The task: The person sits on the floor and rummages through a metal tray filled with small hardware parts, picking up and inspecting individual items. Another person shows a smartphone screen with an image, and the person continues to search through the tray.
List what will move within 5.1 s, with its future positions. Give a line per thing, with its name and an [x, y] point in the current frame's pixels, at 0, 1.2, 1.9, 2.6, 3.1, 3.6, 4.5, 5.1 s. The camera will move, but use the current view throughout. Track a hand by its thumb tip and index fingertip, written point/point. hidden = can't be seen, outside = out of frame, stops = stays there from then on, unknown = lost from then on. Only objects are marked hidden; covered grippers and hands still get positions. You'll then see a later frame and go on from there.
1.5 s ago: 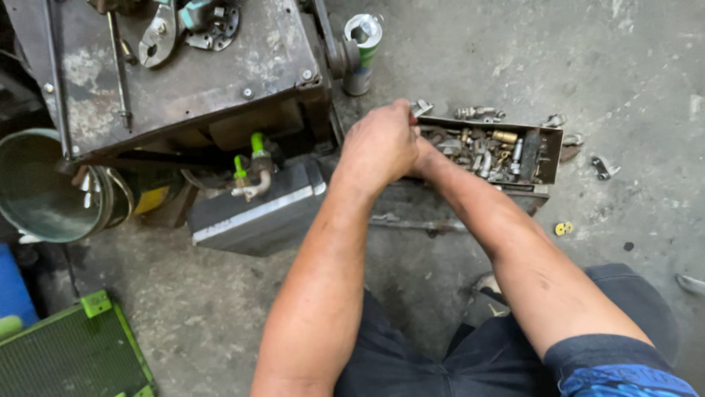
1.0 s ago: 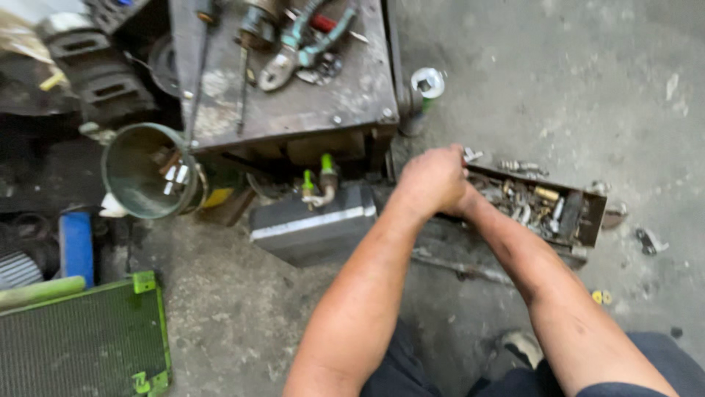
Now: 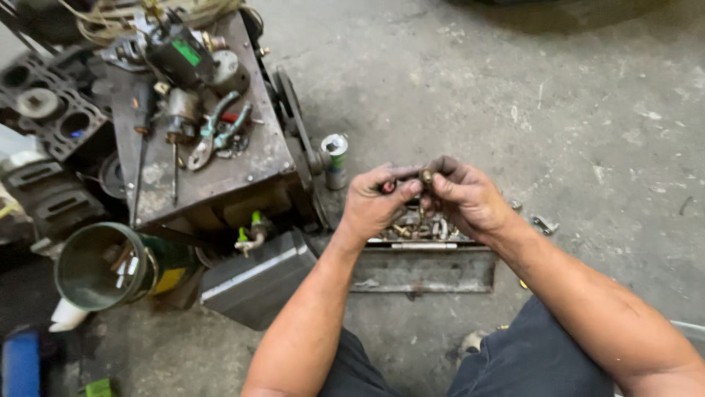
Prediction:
small red-handled screwdriver: [390, 186] [411, 182] [439, 185] [441, 184] [432, 182] [406, 180] [363, 177] [349, 175]
small metal valve fitting: [426, 176] [425, 171] [453, 177] [453, 177] [443, 179] hidden hidden hidden
left hand: [418, 189]/[419, 168] [424, 181]/[418, 169] [451, 182]/[444, 172] [453, 182]/[445, 170] [441, 184]/[430, 177] [401, 174]/[391, 176] [371, 176]/[358, 184] [354, 181]/[346, 182]
right hand: [438, 178]/[427, 176] [434, 159]/[433, 167] [463, 164]/[457, 168] [461, 169]/[454, 169] [446, 174]/[441, 174] [423, 196]/[425, 183] [402, 241]/[402, 236] [409, 227]/[401, 224]

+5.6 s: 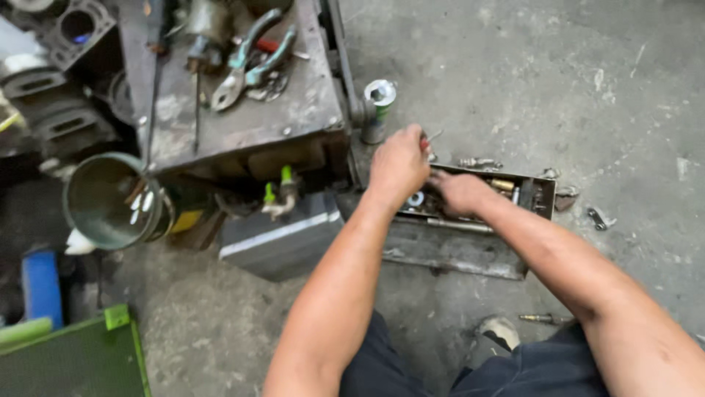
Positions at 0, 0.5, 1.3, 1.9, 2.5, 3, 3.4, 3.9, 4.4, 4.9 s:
small red-handled screwdriver: [427, 141] [431, 147] [397, 148] [419, 150] [407, 156] [416, 148] [407, 154] [404, 155] [417, 148] [409, 154]
left hand: [427, 142]/[419, 138] [426, 152]/[418, 147] [396, 152]/[390, 149] [415, 155]/[410, 151] [408, 160]/[399, 155] [414, 152]/[406, 150] [408, 158]/[401, 154] [403, 161]/[395, 157] [415, 154]/[409, 150] [410, 158]/[403, 153]
right hand: [448, 208]/[423, 184] [424, 190]/[423, 190] [417, 194]/[415, 186] [412, 192]/[415, 184] [406, 180]/[407, 177] [433, 174]/[422, 176] [401, 193]/[405, 193] [397, 190]/[404, 188] [402, 192]/[405, 180] [389, 195]/[394, 190]

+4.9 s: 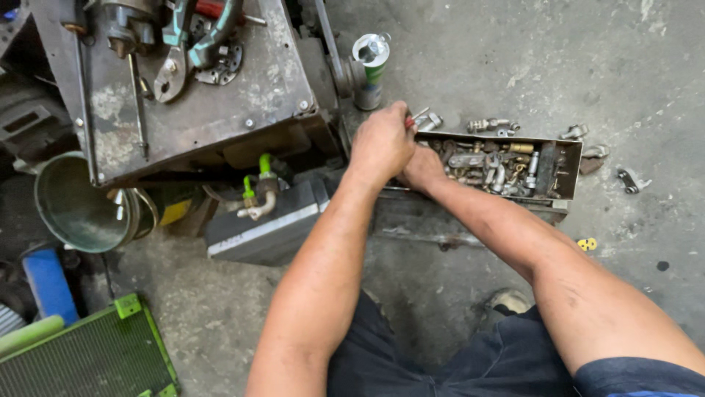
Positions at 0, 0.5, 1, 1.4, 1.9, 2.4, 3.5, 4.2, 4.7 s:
small red-handled screwdriver: [411, 121] [413, 122] [431, 115] [451, 113] [435, 113] [463, 108] [446, 112] stops
flat aluminum block fitting: hidden hidden hidden hidden hidden hidden [482, 149] [418, 179] [418, 179]
left hand: [413, 126]/[404, 120] [415, 128]/[405, 122] [431, 121]/[423, 117] [449, 121]/[443, 116] [437, 122]/[428, 118] [460, 119]/[455, 113] [446, 122]/[437, 118] stops
right hand: [393, 163]/[398, 157] [385, 159]/[389, 147] [421, 172]/[424, 154] [449, 156]/[441, 151] [451, 154]/[448, 149] [475, 148]/[463, 145] [489, 142]/[482, 140] [464, 156]/[468, 156] [472, 172]/[472, 151]

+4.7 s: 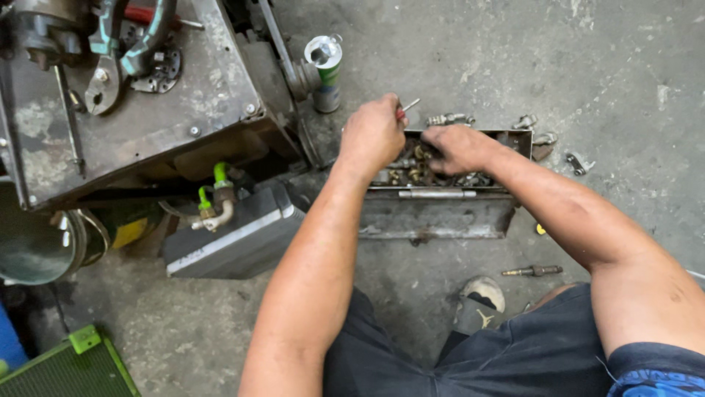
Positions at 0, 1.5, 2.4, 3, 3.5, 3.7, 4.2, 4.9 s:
right hand: [434, 166]/[432, 146] [432, 154]/[430, 158] [425, 152]/[430, 156] [423, 143]/[419, 144] [421, 129]/[422, 147] [426, 161]/[430, 152] [427, 139]/[423, 150] [440, 154]/[444, 152]

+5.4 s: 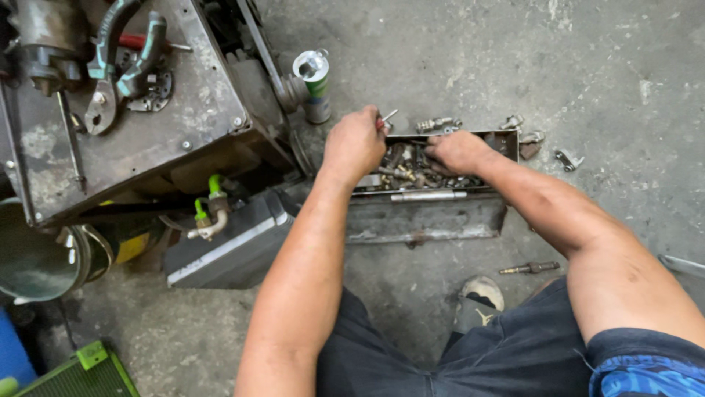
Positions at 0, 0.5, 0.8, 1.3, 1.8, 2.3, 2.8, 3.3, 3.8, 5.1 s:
small red-handled screwdriver: [382, 121] [378, 124] [388, 122] [379, 124] [373, 129] [391, 128] [445, 133] [614, 160] [537, 179] [530, 235]
left hand: [386, 128]/[375, 126] [382, 129]/[371, 127] [388, 129]/[380, 127] [385, 130]/[375, 128] [379, 136]/[368, 133] [393, 134]/[384, 133] [452, 142]/[436, 137] [440, 189]/[426, 170] [365, 191]/[355, 178] [430, 175]/[426, 177]
right hand: [430, 165]/[434, 157] [428, 178]/[430, 165] [457, 169]/[460, 164] [434, 167]/[437, 167] [426, 166]/[425, 165] [435, 175]/[425, 154] [456, 138]/[450, 126] [665, 147]/[656, 133] [534, 173]/[535, 167] [511, 196]/[524, 186]

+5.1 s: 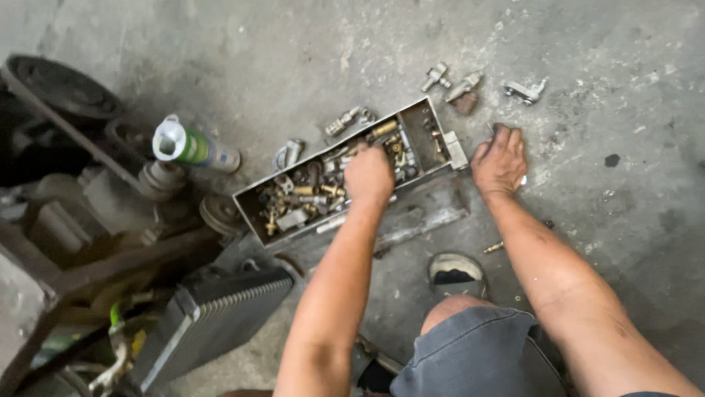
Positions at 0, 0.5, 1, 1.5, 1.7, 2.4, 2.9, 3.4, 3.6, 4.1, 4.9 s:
small red-handled screwdriver: [522, 179] [522, 179] [523, 180] [522, 178] [522, 176] [257, 160] [79, 295] [121, 287] [208, 231] [224, 208] [236, 183]
small brass valve fitting: hidden hidden hidden hidden hidden [141, 280] [62, 289] [61, 308] [102, 308] [184, 230] [196, 213]
left hand: [377, 158]/[376, 159] [322, 174]/[322, 173] [380, 160]/[378, 165] [370, 169]/[367, 154] [379, 180]/[372, 164] [161, 284]/[109, 268] [89, 298]/[41, 280] [88, 308]/[23, 303] [120, 302]/[66, 305] [182, 235]/[182, 220] [196, 221]/[197, 206]
right hand: [485, 139]/[498, 122] [484, 141]/[498, 124] [483, 139]/[498, 121] [482, 137]/[497, 117] [482, 136]/[498, 118] [282, 180]/[248, 143] [107, 311]/[56, 275] [151, 304]/[101, 268] [230, 246]/[208, 218] [243, 227]/[220, 190] [244, 182]/[227, 160]

